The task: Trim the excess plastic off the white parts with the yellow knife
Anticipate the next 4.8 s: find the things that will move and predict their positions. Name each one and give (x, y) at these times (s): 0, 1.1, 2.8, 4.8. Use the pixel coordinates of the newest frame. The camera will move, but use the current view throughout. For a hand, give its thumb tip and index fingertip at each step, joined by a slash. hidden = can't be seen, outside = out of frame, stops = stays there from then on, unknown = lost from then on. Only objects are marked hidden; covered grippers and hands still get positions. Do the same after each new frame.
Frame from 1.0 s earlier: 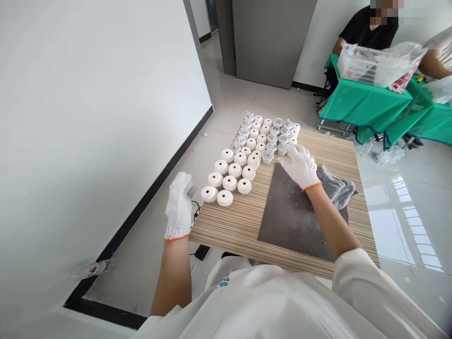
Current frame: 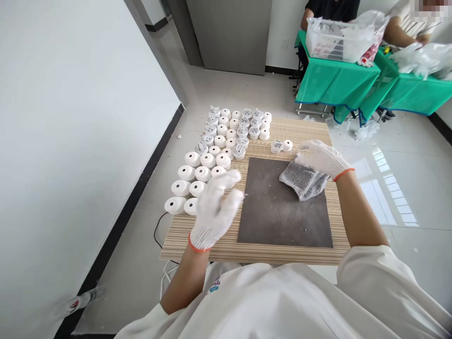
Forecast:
grey knitted cloth: (304, 178) (322, 147) stops
dark grey work mat: (285, 202) (287, 200) (292, 191) (292, 191)
left hand: (249, 192)/(247, 178) (256, 171)/(247, 169) (268, 137)/(283, 145) unknown
right hand: (300, 160)/(299, 149) (320, 187)/(323, 190) (293, 147)/(290, 140) (287, 154)/(284, 151)

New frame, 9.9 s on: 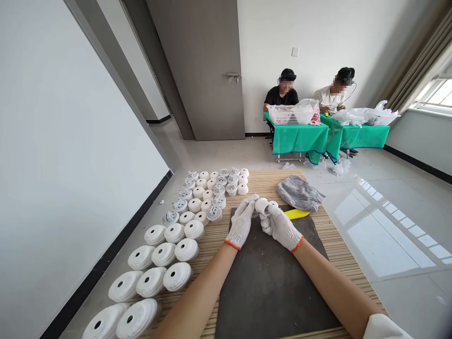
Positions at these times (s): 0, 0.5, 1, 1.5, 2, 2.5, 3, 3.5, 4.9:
left hand: (254, 200)/(257, 197) (260, 207)/(263, 201) (260, 210)/(260, 209) (260, 205)/(260, 204) (263, 208)/(260, 198) (263, 208)/(262, 200) (263, 209)/(262, 202) (263, 209)/(263, 203) (260, 204)/(260, 199)
right hand: (265, 205)/(266, 211) (266, 208)/(272, 213) (263, 206)/(265, 208) (260, 215)/(262, 200) (266, 207)/(266, 203) (264, 208)/(265, 206) (267, 208)/(265, 204) (268, 209)/(263, 204) (262, 212)/(262, 206)

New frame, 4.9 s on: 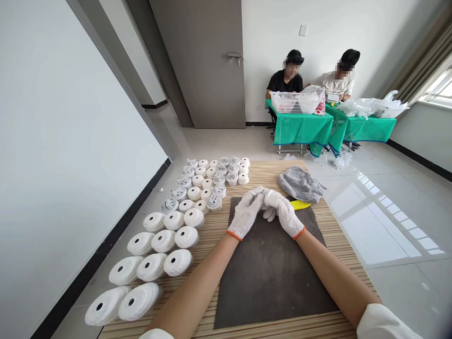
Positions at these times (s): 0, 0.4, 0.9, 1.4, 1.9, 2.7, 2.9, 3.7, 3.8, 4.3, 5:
right hand: (263, 202)/(263, 197) (263, 201)/(260, 196) (265, 196)/(261, 200) (263, 202)/(259, 193) (265, 202)/(259, 193) (269, 197)/(263, 195) (270, 194)/(264, 199) (263, 206)/(267, 190) stops

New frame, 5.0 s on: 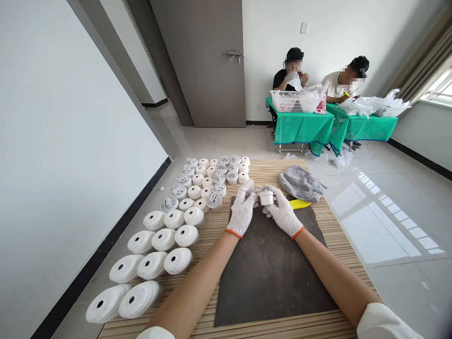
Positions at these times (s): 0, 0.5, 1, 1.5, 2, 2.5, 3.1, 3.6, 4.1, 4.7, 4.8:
left hand: (256, 192)/(252, 182) (258, 192)/(259, 188) (259, 194)/(261, 188) (258, 196)/(264, 190) (259, 193)/(259, 187) (258, 194)/(259, 188) (254, 192)/(258, 199) (256, 194)/(257, 193) unknown

